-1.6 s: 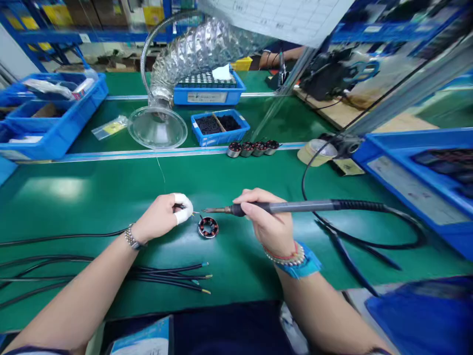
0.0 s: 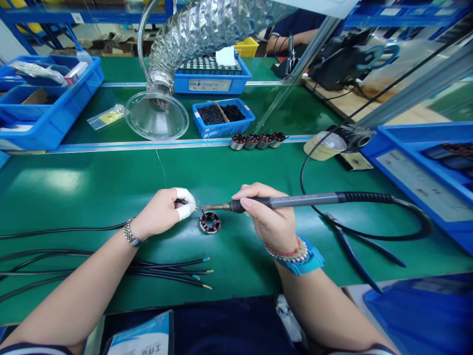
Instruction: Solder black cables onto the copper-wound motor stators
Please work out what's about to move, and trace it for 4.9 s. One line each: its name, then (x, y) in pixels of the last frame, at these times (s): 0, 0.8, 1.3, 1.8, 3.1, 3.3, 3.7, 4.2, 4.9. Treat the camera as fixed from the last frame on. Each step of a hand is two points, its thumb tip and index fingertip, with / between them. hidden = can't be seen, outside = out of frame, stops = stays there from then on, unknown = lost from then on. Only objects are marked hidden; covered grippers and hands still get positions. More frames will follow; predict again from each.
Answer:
grey soldering iron: (285, 201) (291, 200) (292, 203) (238, 211) (222, 220) (223, 219) (219, 224) (230, 218) (298, 220)
black cable: (67, 230) (68, 229) (69, 228) (66, 230) (51, 235) (52, 236) (51, 237) (51, 238) (66, 234)
thin silver solder wire: (162, 169) (162, 168) (163, 167) (162, 168) (147, 173) (146, 174) (143, 174) (144, 175) (153, 174)
right hand: (241, 199)/(237, 200) (250, 196)/(244, 198) (261, 192)/(250, 188) (213, 205)/(215, 193) (205, 211)/(200, 200) (205, 212)/(201, 199) (203, 218)/(198, 207) (205, 214)/(206, 194) (256, 214)/(251, 212)

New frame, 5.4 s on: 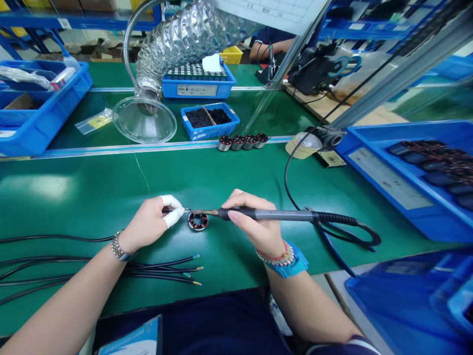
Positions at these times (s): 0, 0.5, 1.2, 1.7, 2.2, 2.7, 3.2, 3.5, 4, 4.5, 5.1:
grey soldering iron: (264, 214) (261, 214) (260, 216) (269, 215) (258, 221) (216, 222) (204, 227) (204, 227) (206, 225) (205, 225) (211, 230)
black cable: (57, 236) (56, 235) (55, 235) (57, 235) (57, 235) (50, 248) (34, 255) (31, 255) (36, 254) stops
thin silver solder wire: (143, 175) (142, 174) (141, 174) (140, 173) (141, 173) (138, 179) (122, 180) (129, 183) stops
left hand: (184, 211)/(181, 217) (184, 212)/(181, 218) (184, 213)/(181, 218) (184, 212)/(181, 218) (184, 213)/(181, 218) (185, 212)/(176, 222) (183, 218)/(182, 223) (184, 215)/(178, 225) (185, 218)/(178, 226) (185, 220)/(180, 229) (184, 216)/(181, 225)
right hand: (229, 212)/(224, 212) (225, 213)/(220, 211) (225, 215)/(221, 214) (235, 212)/(229, 209) (231, 211)/(228, 201) (198, 215)/(191, 208) (194, 219)/(183, 213) (194, 220)/(183, 211) (190, 219)/(183, 206) (190, 218)/(182, 211) (194, 228)/(187, 219)

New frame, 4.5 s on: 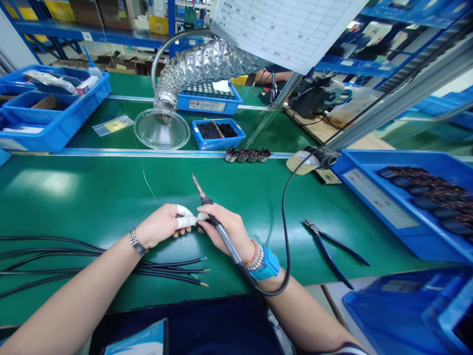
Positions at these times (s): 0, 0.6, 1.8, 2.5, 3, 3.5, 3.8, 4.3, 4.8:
grey soldering iron: (218, 227) (224, 232) (225, 220) (276, 229) (270, 228) (269, 227) (269, 227) (267, 226) (276, 226)
black cable: (65, 240) (65, 240) (71, 240) (75, 239) stops
left hand: (198, 221)/(192, 230) (197, 218)/(193, 227) (197, 213)/(191, 223) (196, 215)/(187, 222) (196, 214)/(190, 222) stops
right hand: (204, 220)/(197, 212) (207, 229)/(202, 220) (205, 214)/(203, 202) (241, 221)/(233, 218) (236, 221)/(227, 218) (236, 221)/(226, 218) (235, 221)/(226, 217) (234, 221)/(225, 218) (241, 221)/(232, 215)

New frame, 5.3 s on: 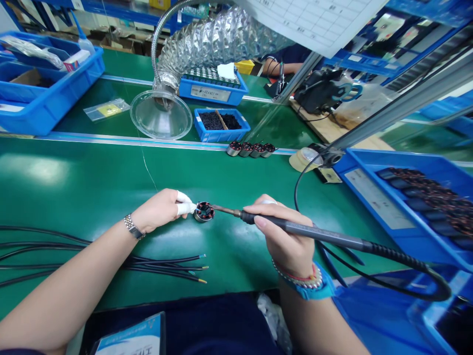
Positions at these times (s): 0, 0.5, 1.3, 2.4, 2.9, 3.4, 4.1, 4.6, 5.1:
grey soldering iron: (297, 228) (337, 223) (241, 218) (264, 223) (233, 229) (227, 220) (221, 227) (225, 224) (218, 227)
copper-wound motor stator: (204, 212) (204, 212) (204, 212) (234, 243) (219, 222) (218, 217) (210, 218) stops
black cable: (63, 235) (72, 239) (69, 238) (53, 240) (74, 234) (82, 234) (77, 240) stops
thin silver solder wire: (149, 172) (147, 169) (136, 157) (167, 170) (164, 174) (153, 172) (146, 181) (144, 176) (147, 176)
left hand: (196, 209)/(189, 217) (196, 205)/(187, 219) (183, 198)/(183, 187) (191, 219)/(176, 231) (198, 219)/(199, 218) (205, 221)/(200, 226) (204, 219)/(198, 224) (200, 219)/(195, 224) (206, 220)/(200, 225)
right hand: (254, 218)/(246, 212) (291, 207)/(283, 202) (225, 212)/(222, 204) (234, 214)/(227, 211) (218, 230)/(217, 219) (215, 218)/(213, 204) (213, 221)/(202, 213) (213, 219)/(206, 213) (208, 220)/(199, 216)

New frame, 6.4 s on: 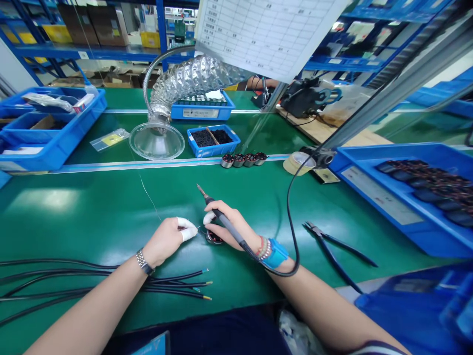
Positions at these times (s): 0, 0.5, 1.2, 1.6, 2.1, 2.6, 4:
grey soldering iron: (225, 222) (214, 223) (216, 222) (226, 249) (223, 246) (216, 249) (279, 217)
copper-wound motor stator: (214, 235) (209, 233) (210, 234) (212, 235) (211, 226) (208, 229) (189, 183)
black cable: (83, 262) (82, 261) (82, 261) (80, 262) (80, 265) (82, 265) (128, 230)
left hand: (202, 231)/(198, 237) (198, 231)/(197, 237) (197, 232)/(197, 238) (198, 228)/(190, 240) (200, 235)/(194, 244) (201, 236)/(193, 243) (183, 175)/(179, 182)
right hand: (208, 225)/(205, 212) (201, 226)/(197, 223) (203, 227)/(195, 216) (212, 241)/(205, 235) (213, 235)/(205, 232) (206, 238)/(200, 234) (263, 210)/(265, 199)

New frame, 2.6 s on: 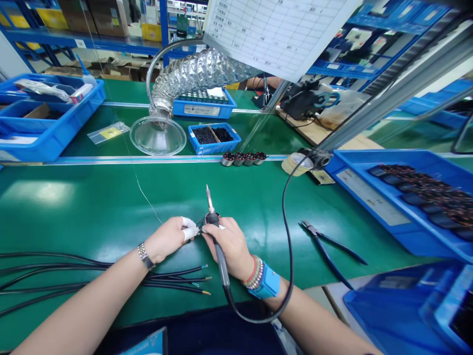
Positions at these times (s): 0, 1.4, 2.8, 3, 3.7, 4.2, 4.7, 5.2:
grey soldering iron: (217, 245) (280, 215) (241, 224) (241, 235) (239, 239) (240, 240) (239, 238) (243, 239)
copper-wound motor stator: (209, 225) (190, 180) (182, 161) stops
black cable: (81, 258) (125, 226) (102, 218) stops
copper-wound motor stator: (228, 160) (228, 160) (223, 223) (223, 235) stops
thin silver solder wire: (147, 199) hidden (163, 190) (169, 188) (190, 186) (188, 188) (185, 190) (177, 203)
left hand: (202, 232)/(194, 239) (184, 170)/(181, 178) (208, 229)/(204, 236) (215, 223)/(204, 234) (229, 222)/(219, 228) (224, 232)/(208, 238) (229, 235)/(214, 245) (227, 244)/(219, 253)
right hand: (207, 234)/(201, 230) (264, 208)/(266, 197) (226, 232)/(230, 213) (229, 247)/(231, 228) stops

